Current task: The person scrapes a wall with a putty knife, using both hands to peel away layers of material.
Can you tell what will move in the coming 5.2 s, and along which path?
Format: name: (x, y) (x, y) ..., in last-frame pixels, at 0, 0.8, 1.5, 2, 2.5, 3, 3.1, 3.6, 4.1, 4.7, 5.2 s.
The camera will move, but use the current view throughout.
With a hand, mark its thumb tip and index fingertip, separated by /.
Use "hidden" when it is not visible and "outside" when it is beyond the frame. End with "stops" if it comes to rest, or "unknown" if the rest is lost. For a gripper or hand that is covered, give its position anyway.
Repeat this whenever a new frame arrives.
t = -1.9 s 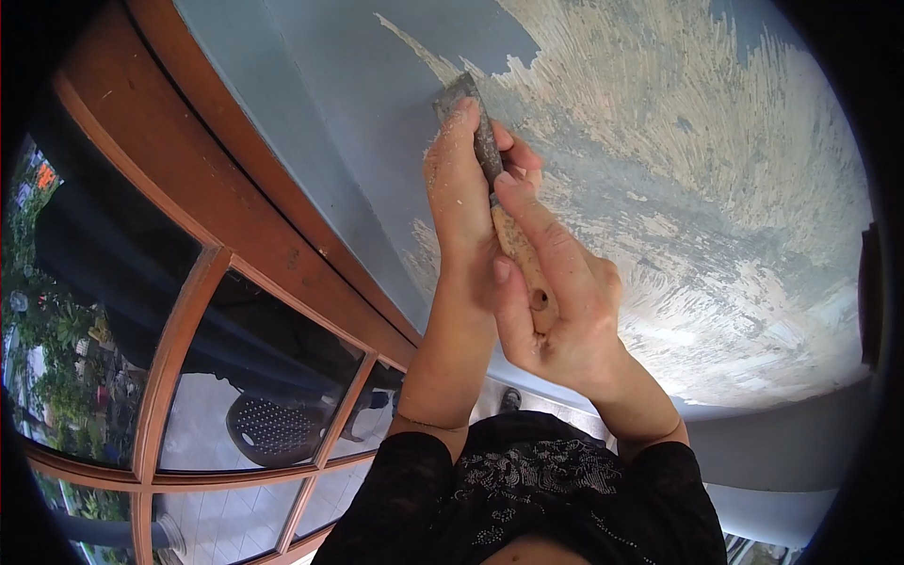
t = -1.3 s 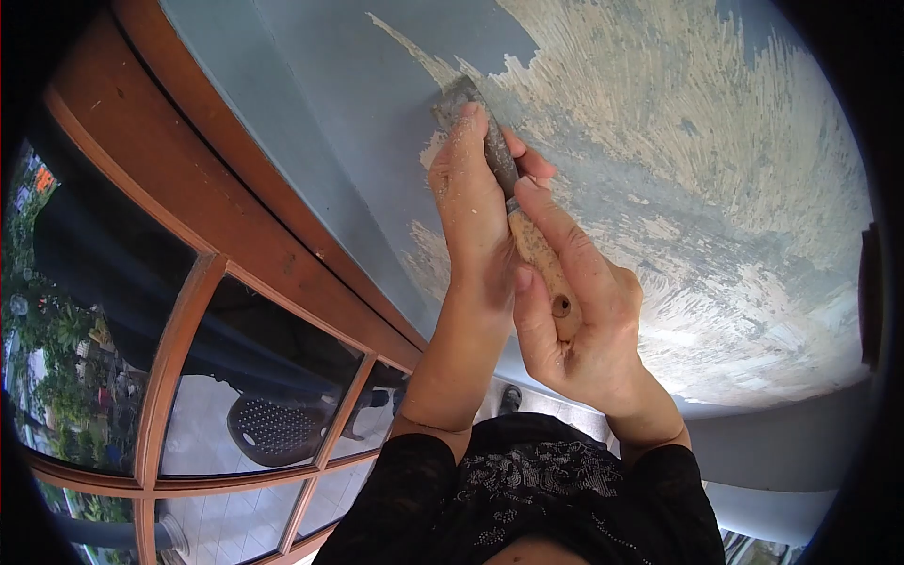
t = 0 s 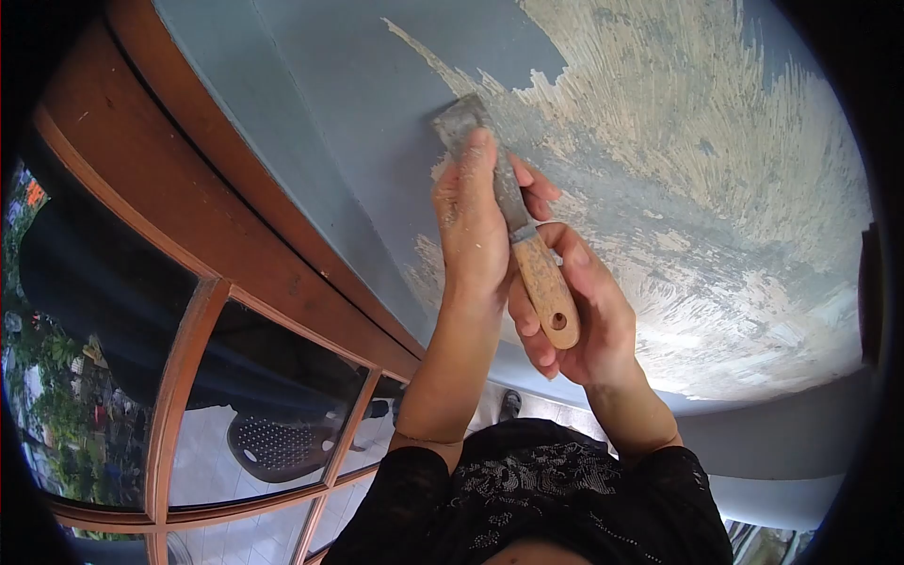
putty knife with wooden handle: (521, 230) (537, 234) (527, 224) (535, 232) (529, 228) (507, 217) (517, 217) (518, 204) (538, 230) (518, 212) (516, 214)
left hand: (476, 127)/(519, 174) (487, 129)/(531, 177) (478, 119)/(524, 171) (486, 124)/(531, 171) (483, 121)/(525, 167) (463, 114)/(507, 158) (472, 119)/(514, 162) (462, 102)/(504, 143) (490, 124)/(532, 170) (465, 112)/(509, 158) (464, 107)/(508, 153)
right hand: (580, 238)/(524, 240) (559, 253)/(531, 238) (554, 244)/(519, 226) (560, 246)/(525, 232) (552, 240)/(525, 224) (526, 236)/(509, 236) (540, 237)/(524, 240) (535, 221)/(525, 232) (563, 248)/(538, 242) (546, 232)/(520, 235) (541, 228)/(517, 232)

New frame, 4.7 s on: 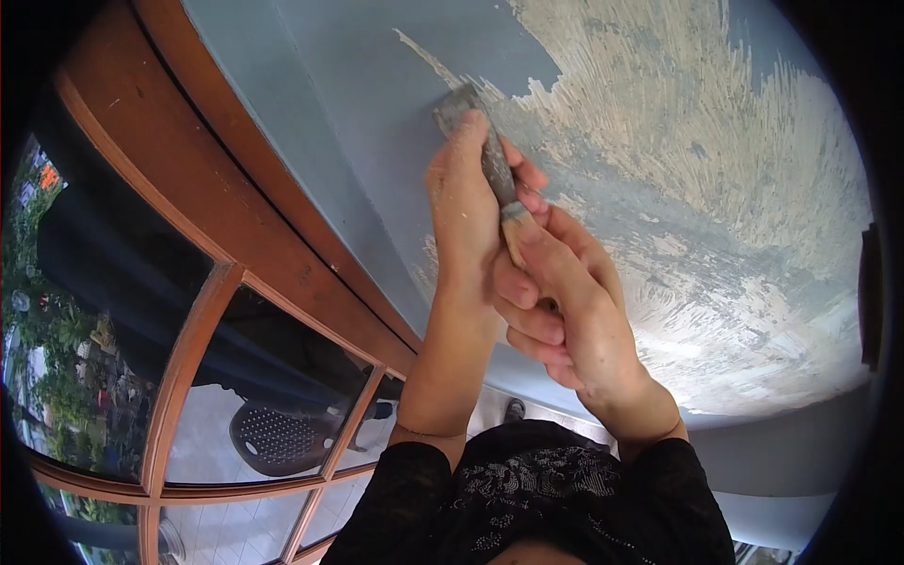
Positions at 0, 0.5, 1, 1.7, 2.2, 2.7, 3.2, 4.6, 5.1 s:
putty knife with wooden handle: (511, 209) (510, 211) (522, 225) (515, 218) (502, 193) (535, 222) (526, 223) (538, 219) (509, 174)
left hand: (467, 117)/(507, 160) (466, 112)/(506, 156) (481, 129)/(520, 171) (470, 121)/(510, 163) (453, 103)/(497, 142) (488, 122)/(525, 166) (485, 124)/(521, 166) (506, 124)/(524, 162) (454, 89)/(500, 122)
right hand: (535, 226)/(512, 229) (530, 222)/(509, 226) (543, 240)/(528, 247) (535, 235)/(523, 251) (520, 206)/(513, 226) (556, 232)/(542, 247) (545, 239)/(531, 252) (557, 240)/(536, 250) (533, 188)/(513, 201)

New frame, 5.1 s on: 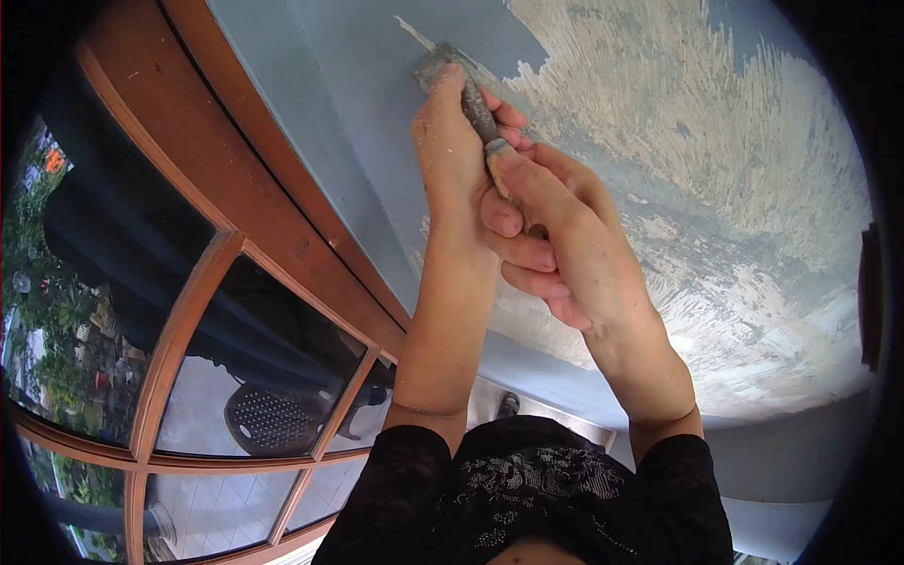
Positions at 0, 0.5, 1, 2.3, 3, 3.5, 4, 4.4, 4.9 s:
putty knife with wooden handle: (494, 145) (519, 186) (509, 183) (495, 161) (494, 179) (476, 161) (494, 176) (477, 150) (488, 170)
left hand: (446, 70)/(490, 101) (476, 100)/(516, 140) (471, 97)/(510, 135) (451, 77)/(495, 113) (456, 87)/(495, 131) (435, 80)/(477, 114) (460, 87)/(495, 128) (436, 69)/(478, 107) (448, 79)/(489, 124)
right hand: (513, 153)/(495, 168) (537, 197)/(517, 207) (517, 194)/(497, 195) (509, 165)/(487, 177) (509, 184)/(487, 186) (484, 164)/(464, 174) (504, 190)/(486, 196) (482, 164)/(467, 178) (495, 181)/(477, 186)

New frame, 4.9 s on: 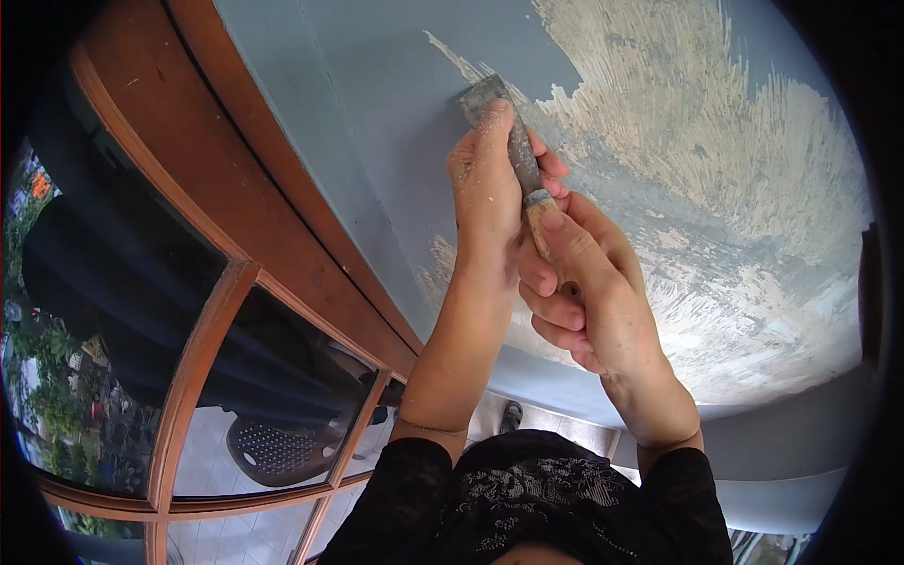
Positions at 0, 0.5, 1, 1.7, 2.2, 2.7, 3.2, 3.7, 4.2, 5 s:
putty knife with wooden handle: (535, 196) (507, 157) (540, 199) (502, 172) (532, 195) (500, 174) (528, 190) (517, 197) (522, 195) (515, 181)
left hand: (489, 101)/(529, 148) (459, 79)/(498, 116) (496, 107)/(533, 149) (454, 92)/(494, 125) (486, 104)/(523, 144) (455, 93)/(490, 126) (485, 102)/(521, 141) (478, 114)/(512, 150) (482, 109)/(514, 147) (472, 93)/(506, 134)
right hand: (552, 210)/(527, 213) (524, 171)/(511, 196) (557, 214)/(534, 217) (522, 183)/(503, 199) (551, 205)/(528, 217) (519, 188)/(503, 201) (548, 205)/(525, 218) (536, 213)/(519, 226) (541, 207)/(519, 221) (532, 193)/(516, 213)

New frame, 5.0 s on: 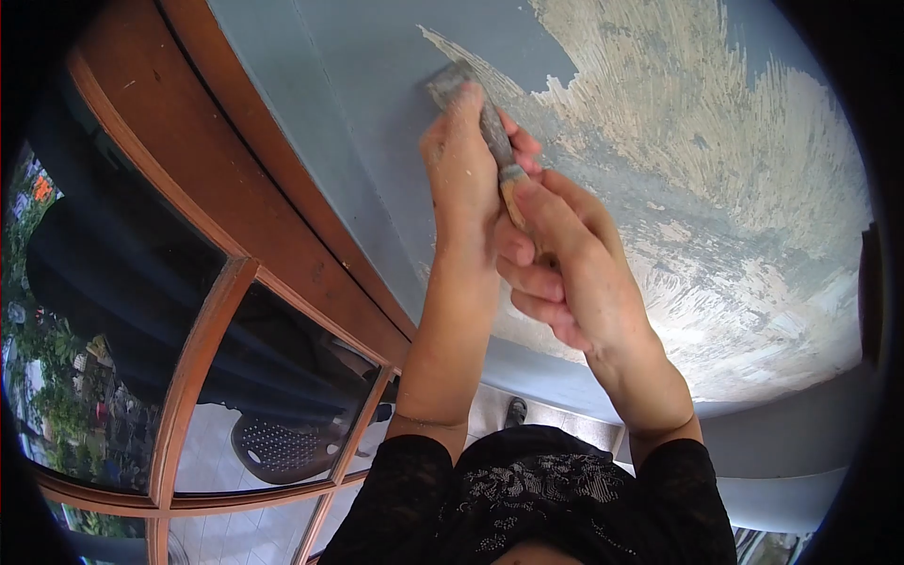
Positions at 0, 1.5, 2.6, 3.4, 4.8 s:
putty knife with wooden handle: (510, 172) (512, 174) (524, 191) (527, 193) (556, 216)
left hand: (466, 86)/(501, 126) (463, 84)/(501, 121) (485, 116)/(527, 151) (491, 126)/(537, 172) (524, 138)/(561, 190)
right hand: (526, 184)/(511, 205) (524, 180)/(511, 203) (541, 205)/(520, 204) (543, 213)/(509, 200) (575, 228)/(559, 261)

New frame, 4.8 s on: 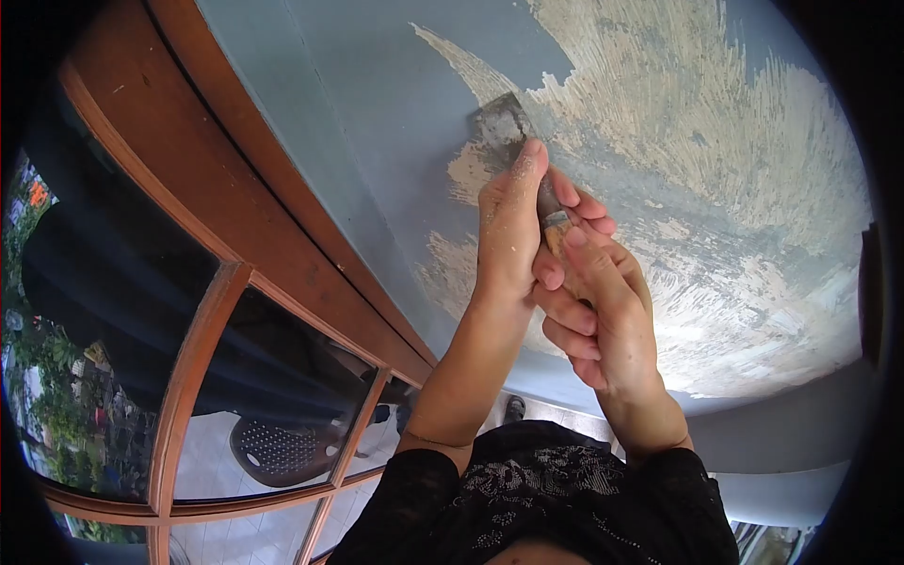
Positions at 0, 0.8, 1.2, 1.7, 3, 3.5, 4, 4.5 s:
putty knife with wooden handle: (554, 216) (578, 260) (571, 251) (558, 247) (520, 231) (507, 205) stops
left hand: (520, 137)/(558, 189) (556, 184)/(587, 236) (541, 174)/(579, 222) (535, 170)/(567, 219) (499, 146)/(534, 203) (486, 124)/(525, 178) (493, 117)/(534, 177) (493, 116)/(535, 175)
right hand: (573, 228)/(557, 262) (600, 271)/(579, 302) (584, 261)/(559, 232) (562, 271)/(549, 222) (521, 250)/(511, 219) (507, 219)/(488, 221) (523, 216)/(498, 231) (520, 218)/(497, 245)

